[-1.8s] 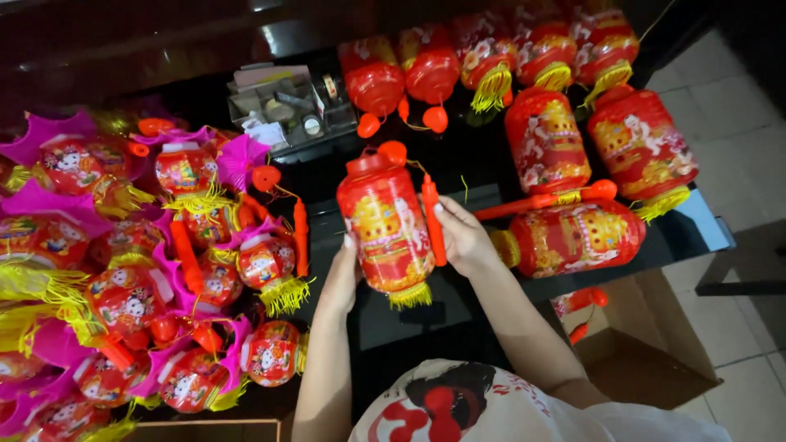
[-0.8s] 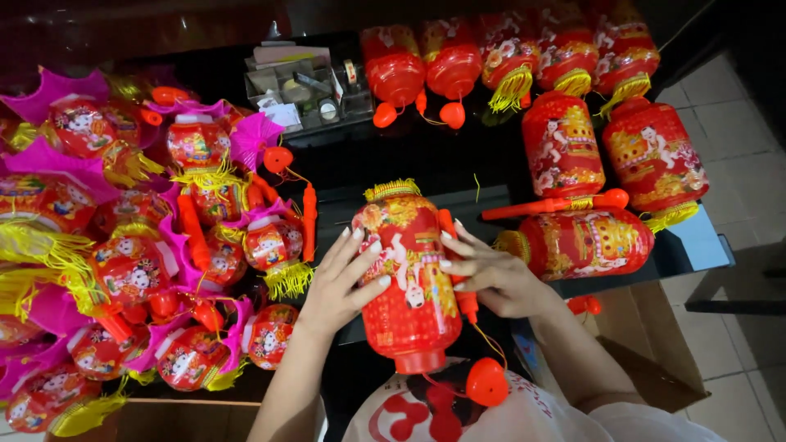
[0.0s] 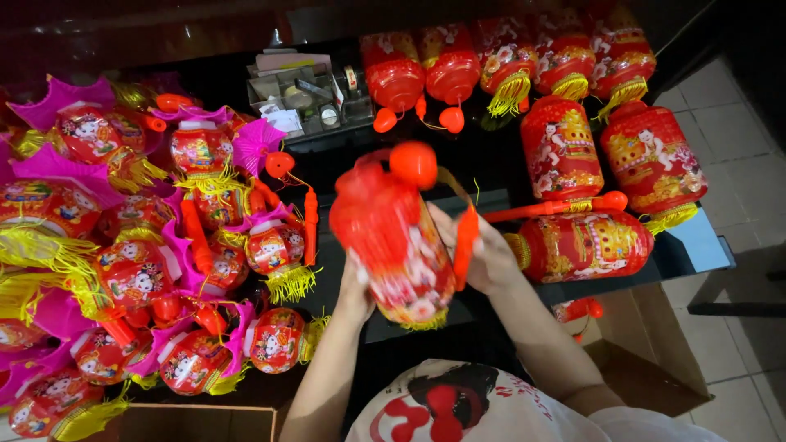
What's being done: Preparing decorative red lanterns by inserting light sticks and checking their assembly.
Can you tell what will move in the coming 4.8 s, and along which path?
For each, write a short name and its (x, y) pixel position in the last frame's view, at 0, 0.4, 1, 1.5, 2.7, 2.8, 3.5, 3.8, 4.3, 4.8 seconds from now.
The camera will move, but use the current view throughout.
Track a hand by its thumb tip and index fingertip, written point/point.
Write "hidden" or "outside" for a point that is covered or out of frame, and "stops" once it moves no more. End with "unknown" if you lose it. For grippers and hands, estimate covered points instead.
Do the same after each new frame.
red cylindrical lantern with yellow tassel: (393, 243) (392, 222) (370, 218) (376, 226) (340, 210) stops
red plastic lantern handle tube: (465, 246) (440, 225) (442, 222) (440, 213) (439, 220) (439, 220) (426, 209) (419, 209) (424, 208) (426, 205)
left hand: (391, 270)/(390, 237) (360, 210)/(383, 210) (361, 204)/(351, 212) (463, 307)/(461, 294) (431, 202)/(437, 193) (431, 203)/(437, 193) (411, 199)/(418, 186) (401, 196)/(408, 185) stops
right hand: (471, 239)/(448, 228) (447, 198)/(426, 194) (446, 194)/(418, 196) (446, 200)/(419, 205) (441, 208)/(431, 219) (440, 208)/(431, 221) (435, 225)/(434, 206) (442, 218)/(434, 236) (452, 215)/(444, 229) (454, 217)/(444, 216)

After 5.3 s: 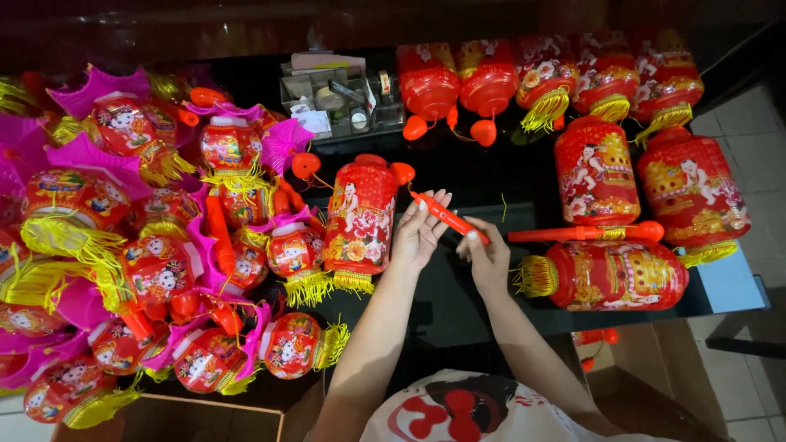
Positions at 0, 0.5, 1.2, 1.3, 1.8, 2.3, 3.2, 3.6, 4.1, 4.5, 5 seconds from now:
red plastic lantern handle tube: (453, 220) (455, 219) (453, 220) (454, 220) (452, 223) (452, 225) (438, 207) (483, 190) (445, 213) (444, 207) (450, 224)
pair of blue and white batteries: hidden hidden hidden hidden hidden hidden (428, 231) (430, 227) (437, 218) (438, 209) (446, 206)
left hand: (424, 203)/(431, 191) (428, 203)/(433, 192) (424, 201)/(430, 195) (426, 201)/(430, 194) (422, 200)/(429, 197) (425, 200)/(432, 199) (431, 196)/(445, 200) (425, 195)/(440, 196) (418, 191)/(431, 188) (425, 197)/(424, 195) (427, 202)/(429, 196)
right hand: (470, 233)/(466, 219) (464, 231)/(467, 223) (463, 234)/(472, 217) (471, 230)/(467, 226) (459, 237)/(466, 224) (456, 235)/(463, 227) (429, 203)/(440, 197) (485, 174)/(486, 168) (430, 221)/(440, 199) (434, 216)/(447, 188) (448, 230)/(456, 222)

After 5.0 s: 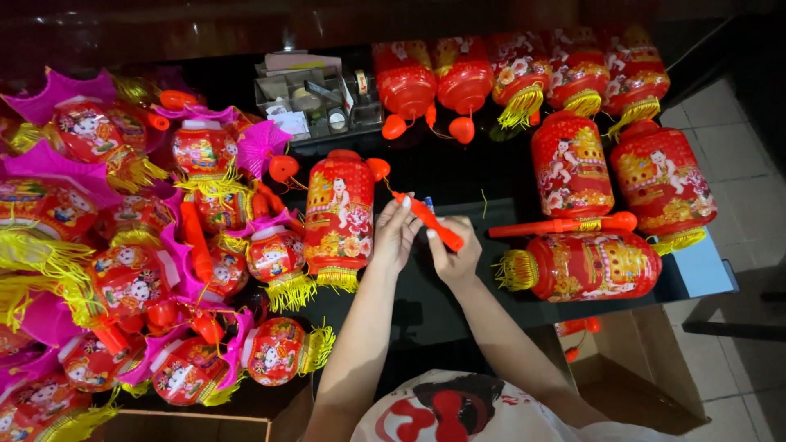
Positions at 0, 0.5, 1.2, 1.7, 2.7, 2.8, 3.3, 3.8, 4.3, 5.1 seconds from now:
left hand: (409, 201)/(411, 195) (402, 198)/(406, 188) (401, 197)/(402, 185) (399, 198)/(398, 185) (407, 200)/(404, 185) (406, 200)/(401, 188) (408, 200)/(406, 190) (409, 202)/(406, 191) (410, 204)/(409, 189) (412, 205)/(415, 189)

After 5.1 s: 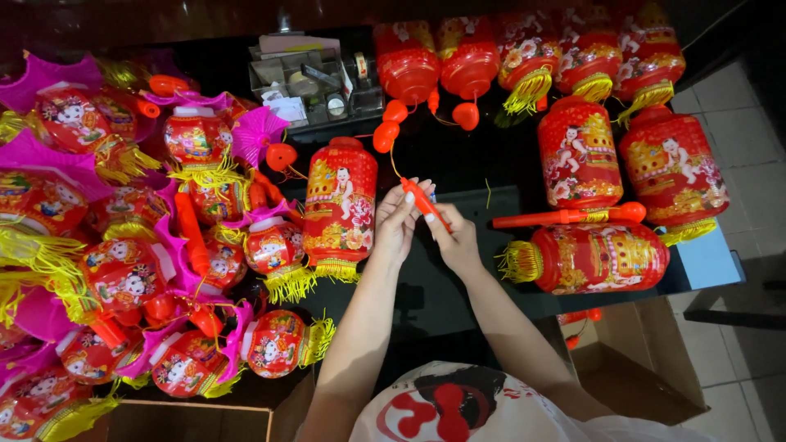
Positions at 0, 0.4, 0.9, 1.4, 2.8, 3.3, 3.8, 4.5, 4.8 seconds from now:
red cylindrical lantern with yellow tassel: (340, 204) (340, 204) (362, 196) (378, 205) (750, 363) (618, 337) (615, 325) stops
red plastic lantern handle tube: (426, 206) (443, 201) (437, 217) (434, 222) (696, 419) (611, 375) hidden hidden hidden
pair of blue and white batteries: (431, 196) (424, 201) (414, 208) hidden (432, 212) stops
left hand: (413, 194)/(417, 178) (438, 213)/(427, 188) (394, 246)/(325, 202) (358, 231)/(358, 226) (531, 378)/(545, 296) (378, 321)/(346, 280) (351, 307)/(323, 279) (363, 297)/(349, 274) (383, 301)/(371, 275)
right hand: (428, 216)/(426, 212) (454, 198)/(442, 213) (439, 215)/(426, 221) (437, 216)/(423, 208) (705, 413)/(703, 356) (601, 367)/(612, 355) (600, 333)/(599, 331) (597, 186)/(633, 153) (558, 171)/(609, 122)

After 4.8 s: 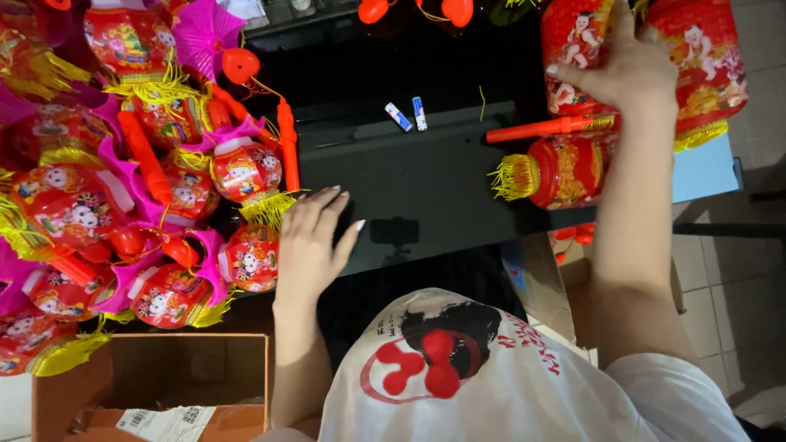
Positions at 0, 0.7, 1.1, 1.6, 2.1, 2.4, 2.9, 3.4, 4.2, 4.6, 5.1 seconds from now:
red cylindrical lantern with yellow tassel: (582, 55) (613, 32) (451, 66) (395, 49) (392, 30) (376, 35) (118, 88) (159, 107) (427, 131) (437, 161) (439, 158)
red cylindrical lantern with yellow tassel: (575, 169) (575, 169) (575, 169) (583, 146) (583, 94) (591, 56) (583, 25) stops
left hand: (360, 223)/(346, 196) (402, 224)/(382, 182) (438, 185)/(378, 112) (404, 99)/(370, 25) (403, 86)/outside (399, 89)/outside (333, 179)/(177, 101) (233, 208)/(171, 121) (449, 257)/(434, 186) (416, 245)/(344, 148) (430, 225)/(386, 163)
right hand: (555, 67)/outside (587, 31)/outside (529, 62)/(579, 11) (501, 138)/(536, 93) (512, 119)/(537, 90) (524, 52)/(551, 31) (420, 133)/(472, 64) (393, 156)/(387, 148) (449, 195)/(499, 102) (465, 188)/(505, 97) (466, 186)/(494, 102)

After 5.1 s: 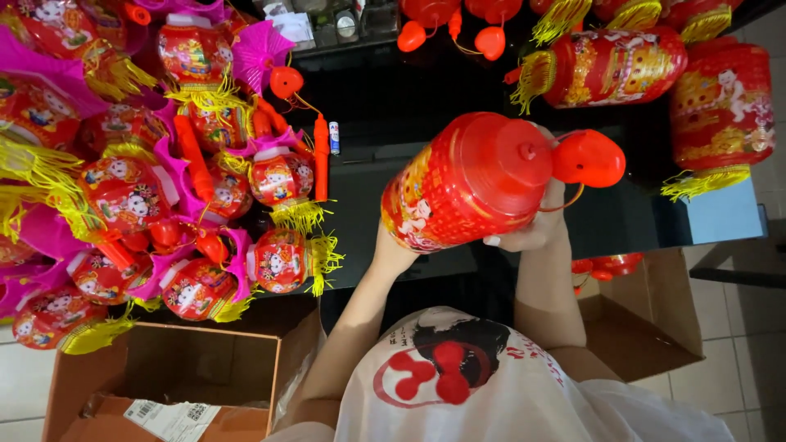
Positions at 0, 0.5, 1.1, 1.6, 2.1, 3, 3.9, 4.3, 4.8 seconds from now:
red cylindrical lantern with yellow tassel: (467, 182) (501, 152) (466, 180) (465, 173) (431, 189) (395, 153) (399, 154) (432, 170) (417, 184)
left hand: (452, 245)/(415, 182) (419, 227)/(417, 230) (446, 256)/(429, 203) (419, 242)/(422, 228) (429, 254)/(414, 158) (370, 173)/(383, 154) (371, 174)/(381, 155) (381, 179)/(388, 149) (401, 204)/(391, 154)
right hand: (491, 210)/(524, 134) (476, 218)/(506, 126) (477, 227)/(516, 119) (478, 213)/(511, 116) (463, 202)/(463, 124) (482, 145)/(457, 131) (477, 149)/(455, 127) (477, 165)/(468, 135) (473, 161)/(459, 129)

